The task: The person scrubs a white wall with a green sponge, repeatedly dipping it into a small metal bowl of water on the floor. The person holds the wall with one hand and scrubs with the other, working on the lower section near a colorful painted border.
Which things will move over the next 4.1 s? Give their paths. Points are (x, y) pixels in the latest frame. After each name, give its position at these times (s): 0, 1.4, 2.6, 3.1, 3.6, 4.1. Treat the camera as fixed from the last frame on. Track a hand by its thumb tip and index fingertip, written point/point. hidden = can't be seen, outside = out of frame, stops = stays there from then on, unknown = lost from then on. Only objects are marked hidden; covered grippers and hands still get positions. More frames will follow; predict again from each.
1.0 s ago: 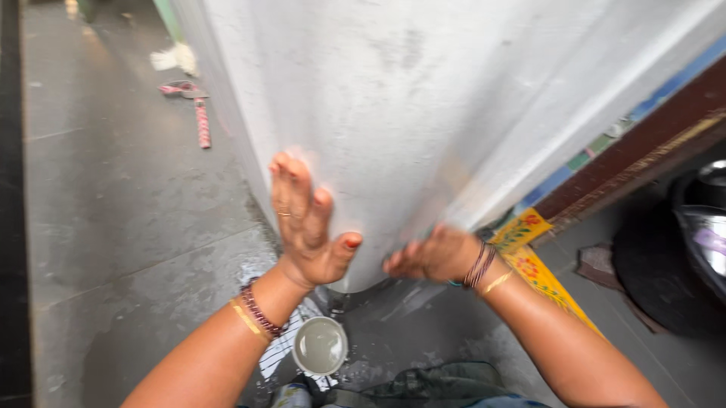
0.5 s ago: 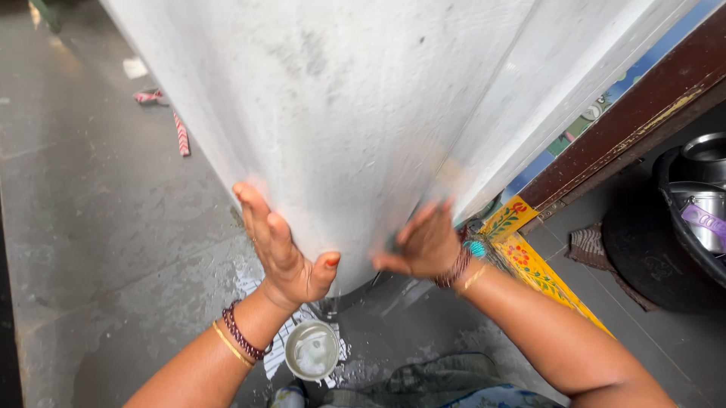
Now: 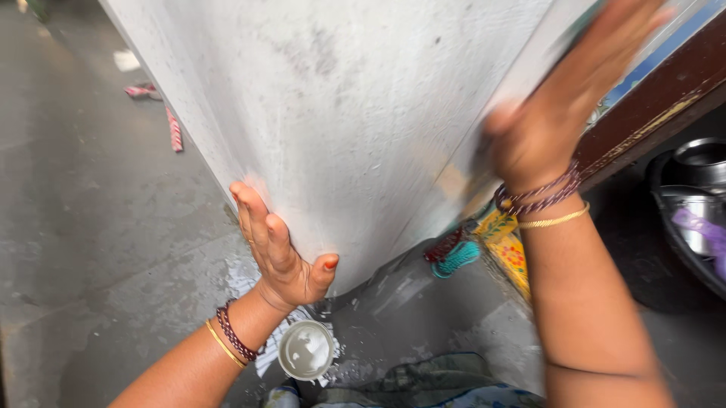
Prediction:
green scrub sponge: (542, 79) hidden (445, 236) (472, 171) (469, 190) (487, 175)
left hand: (332, 257)/(273, 216) (332, 255)/(275, 216) (340, 251)/(286, 206) (339, 251)/(286, 205) (340, 250)/(285, 206) (335, 248)/(279, 206)
right hand: (490, 132)/(608, 44) (525, 163)/(534, 156) (491, 205)/(487, 196) (447, 197)/(500, 165) (445, 209)/(484, 185) (456, 200)/(516, 154)

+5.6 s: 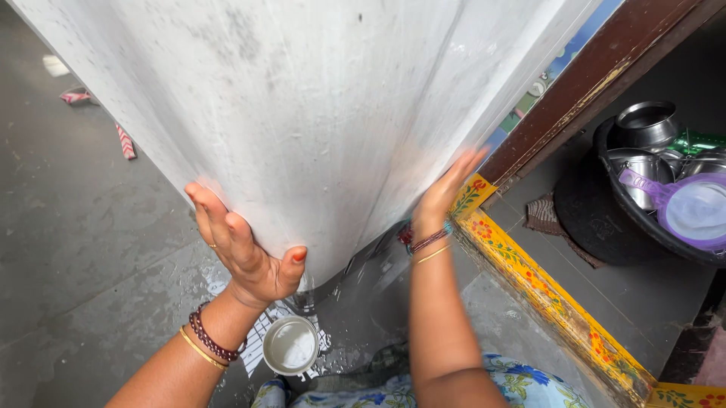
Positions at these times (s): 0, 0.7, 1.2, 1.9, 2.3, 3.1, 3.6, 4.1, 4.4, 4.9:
green scrub sponge: hidden (425, 152) (411, 213) (452, 178) (430, 202) (398, 237) (381, 248) (351, 272) (384, 231) (355, 247)
left hand: (301, 251)/(233, 216) (301, 250)/(231, 211) (302, 248)/(232, 210) (305, 252)/(233, 214) (309, 251)/(242, 213) (304, 250)/(235, 215) (308, 246)/(243, 211) (309, 240)/(243, 205) (304, 246)/(239, 214) (299, 248)/(227, 215)
right hand: (469, 158)/(485, 149) (381, 205)/(444, 149) (398, 216)/(412, 212) (466, 180)/(471, 161) (459, 187)/(463, 176) (417, 235)/(420, 231) (402, 234)/(385, 232) (355, 263)/(350, 260) (401, 215)/(402, 214) (297, 281)/(347, 248)

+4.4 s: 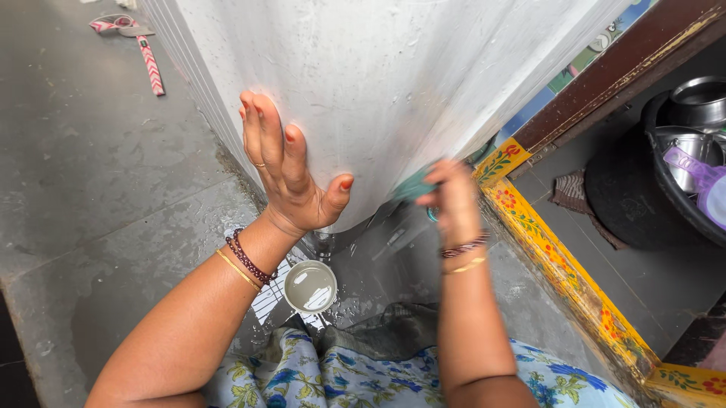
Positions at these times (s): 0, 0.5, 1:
green scrub sponge: (415, 185) (389, 193) (491, 8)
left hand: (348, 177)/(293, 129) (343, 178)/(282, 128) (347, 192)/(282, 127)
right hand: (435, 169)/(435, 168) (329, 223)/(382, 192) (409, 114)/(500, 26)

